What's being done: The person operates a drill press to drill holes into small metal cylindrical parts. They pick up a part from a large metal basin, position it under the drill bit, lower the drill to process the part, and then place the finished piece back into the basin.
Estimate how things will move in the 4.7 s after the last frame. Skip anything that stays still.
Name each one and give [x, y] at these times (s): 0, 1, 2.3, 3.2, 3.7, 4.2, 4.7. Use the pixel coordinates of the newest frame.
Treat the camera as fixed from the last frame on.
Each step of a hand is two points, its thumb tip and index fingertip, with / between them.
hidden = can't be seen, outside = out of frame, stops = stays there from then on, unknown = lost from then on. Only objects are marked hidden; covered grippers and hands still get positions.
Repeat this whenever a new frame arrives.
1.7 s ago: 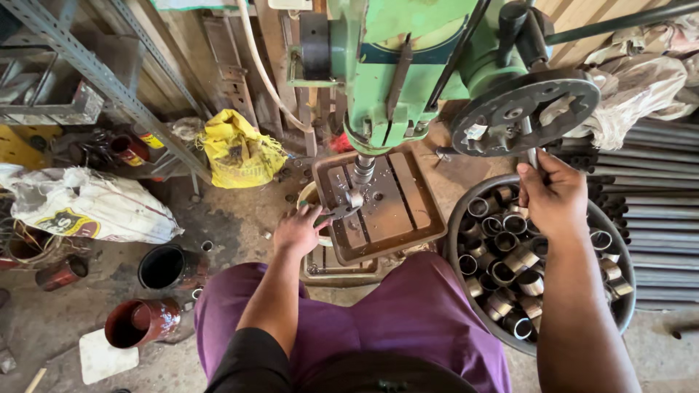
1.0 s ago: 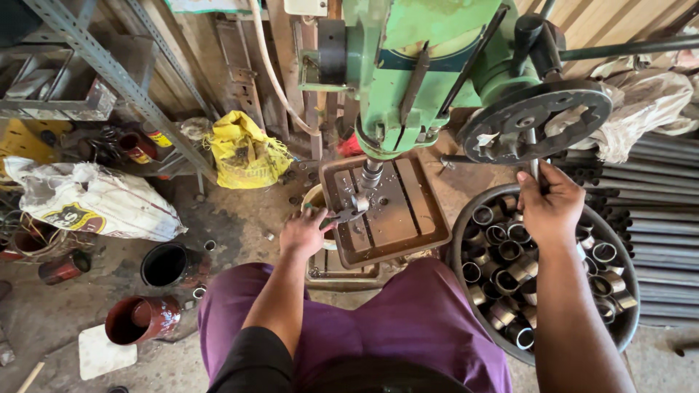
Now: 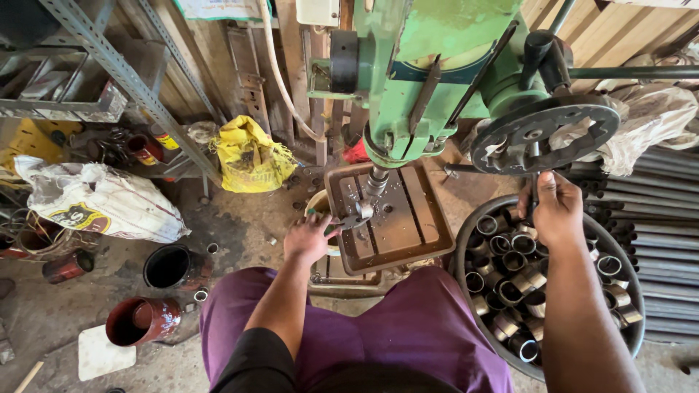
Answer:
metal pliers: [345, 223] [347, 223] [345, 222] [347, 221] [332, 211] [261, 239] [249, 235]
short metal sleeve: [365, 210] [365, 212] [363, 211] [364, 208] [346, 198] [279, 233] hidden
left hand: [338, 231]/[330, 217] [339, 231]/[331, 215] [336, 230]/[327, 218] [338, 229]/[328, 220] [312, 233]/[311, 219] [271, 242]/[254, 237] [256, 241]/[234, 238]
right hand: [546, 170]/[526, 191] [585, 95]/[570, 60] [540, 179]/[547, 172] [678, 217]/[663, 164] [596, 227]/[670, 210] [528, 261]/[540, 262] [524, 248]/[527, 241]

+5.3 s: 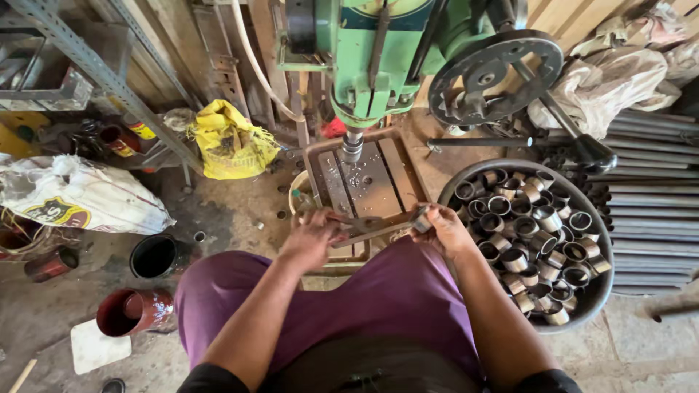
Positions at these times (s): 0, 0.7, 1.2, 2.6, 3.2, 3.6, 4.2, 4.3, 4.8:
metal pliers: [355, 223] [370, 226] [333, 200] stops
black drill press feed wheel with levers: [495, 79] [495, 79] [495, 79] [505, 89] [498, 84] [499, 85] [505, 94] stops
short metal sleeve: [422, 221] [399, 221] [350, 185] stops
left hand: [324, 240]/[342, 226] [352, 241]/[354, 232] [320, 209]/[316, 195] [322, 203]/[312, 194] [322, 202]/[310, 195] [321, 203]/[309, 197] [316, 202]/[311, 193] [321, 204]/[313, 195] [322, 205]/[312, 195]
right hand: [434, 207]/[416, 205] [399, 207]/[394, 212] [615, 137]/[581, 118] [506, 141]/[505, 134] [498, 133]/[502, 117] [497, 134]/[499, 117] [504, 112]/[489, 120] [528, 74]/[504, 85] outside

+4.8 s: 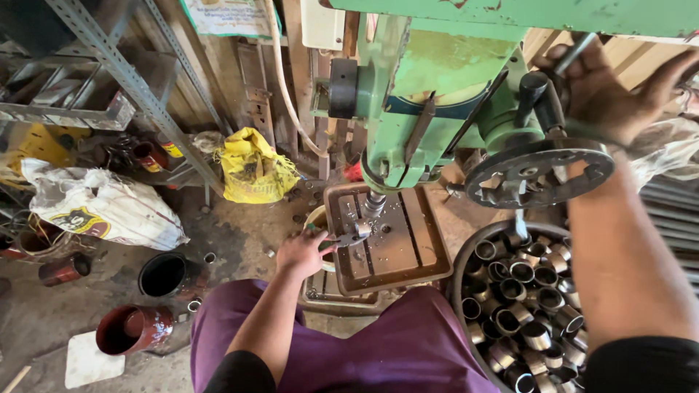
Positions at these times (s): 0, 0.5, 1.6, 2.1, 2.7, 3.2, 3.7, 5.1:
metal pliers: [345, 239] [343, 239] [343, 242] [343, 237] [257, 249] [296, 243] [397, 274] [345, 240]
black drill press feed wheel with levers: [538, 174] [535, 171] [535, 160] [530, 155] [531, 147] [531, 147] [531, 147] [561, 169]
short metal sleeve: [363, 228] [361, 227] [361, 228] [360, 224] [271, 244] hidden hidden hidden
short metal sleeve: hidden hidden hidden hidden hidden [531, 255] [433, 267] [364, 228]
left hand: [335, 249]/[326, 236] [331, 247]/[323, 237] [333, 250]/[325, 240] [318, 254]/[321, 231] [255, 257]/[235, 249] [282, 272]/[283, 254] [371, 286]/[372, 267] [337, 250]/[328, 237]
right hand: [681, 58]/[577, 40] [534, 217]/[550, 185] outside/[642, 182] [591, 235]/[594, 221] [518, 264]/[531, 251] [520, 245]/[532, 244] [445, 252]/[435, 256] [599, 211]/[590, 212]

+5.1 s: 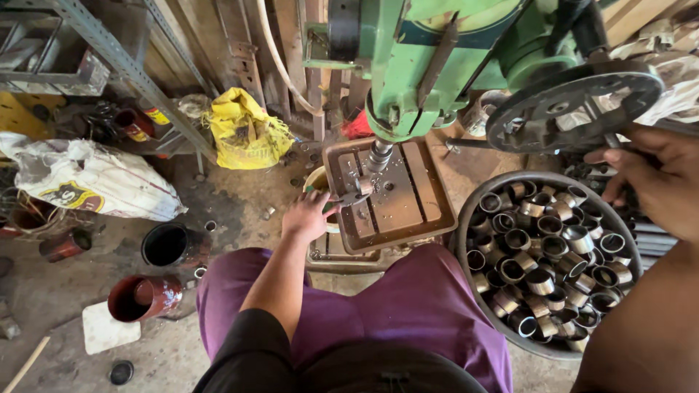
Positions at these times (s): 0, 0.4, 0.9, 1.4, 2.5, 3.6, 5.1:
right hand: [611, 150]/[601, 152] [592, 155]/[583, 140] [583, 156]/[569, 153] [545, 155]/[540, 161] [530, 153]/[529, 148] [641, 43]/[596, 22] [549, 136]/[546, 120]

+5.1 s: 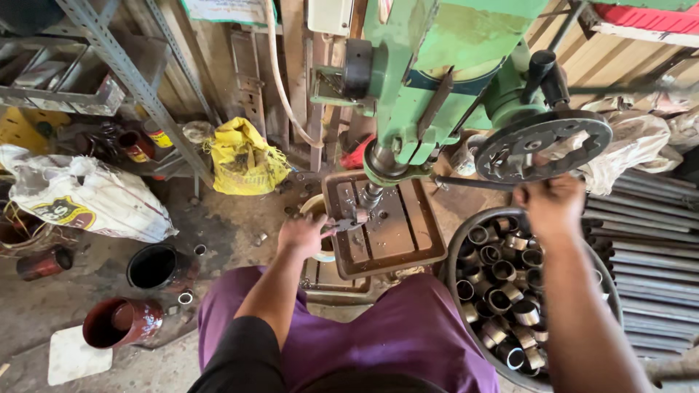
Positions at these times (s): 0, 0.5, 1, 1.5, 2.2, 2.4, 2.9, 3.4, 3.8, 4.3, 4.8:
metal pliers: [343, 226] [341, 224] [326, 218] [247, 237] [337, 240] [389, 256] [383, 259] [343, 226] stops
short metal sleeve: [360, 215] [359, 212] [344, 200] [262, 232] hidden hidden hidden hidden hidden hidden hidden
short metal sleeve: hidden hidden hidden hidden [460, 249] [439, 256] [413, 256] [362, 214] stops
left hand: [331, 231]/[320, 220] [331, 230]/[321, 223] [303, 237]/[307, 211] [255, 240]/[232, 231] [318, 257]/[318, 244] [369, 264]/[365, 247] [360, 269]/[371, 255] [333, 235]/[323, 222] [328, 229]/[321, 220] stops
right hand: [531, 175]/[528, 161] [642, 211]/[661, 204] [610, 243]/[683, 231] [506, 282]/[513, 273] [474, 245]/[469, 238] [455, 245]/[439, 247] [434, 241]/[420, 252] [654, 198]/[625, 179] [576, 205]/[561, 183] [536, 208]/[531, 207] [522, 204]/[519, 202]

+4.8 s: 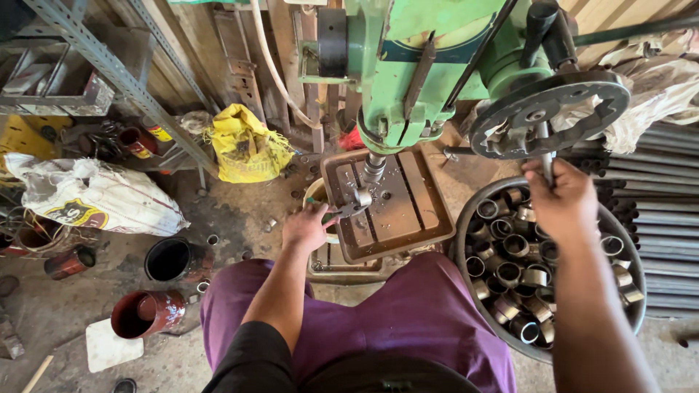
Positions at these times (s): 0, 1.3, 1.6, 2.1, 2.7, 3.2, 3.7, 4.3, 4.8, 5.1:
metal pliers: [345, 211] [343, 210] [343, 209] [346, 208] [345, 209] [344, 209] [342, 209] [344, 209] [316, 199] [268, 223]
black drill press feed wheel with levers: [548, 116] [538, 110] [539, 110] [554, 115] [546, 118] [541, 113] [540, 110] [533, 102] [504, 93] [504, 93]
short metal sleeve: [363, 198] [362, 196] [362, 196] [363, 196] [361, 196] [361, 197] [360, 196] [361, 195] [331, 183] hidden
left hand: [333, 221]/[326, 211] [334, 218]/[323, 213] [333, 218]/[325, 213] [335, 218]/[326, 211] [336, 219]/[322, 208] [335, 220]/[322, 213] [334, 219]/[322, 213] [333, 219]/[323, 212] [299, 228]/[296, 214] [272, 233]/[252, 224]
right hand: [530, 175]/[527, 173] [533, 153]/[515, 158] [534, 150]/[514, 163] [557, 86]/[538, 83] [671, 28]/[598, 45] [539, 168]/[544, 159] [529, 161]/[531, 157] [656, 181]/[659, 131] [592, 187]/[586, 186] [520, 263]/[530, 241]

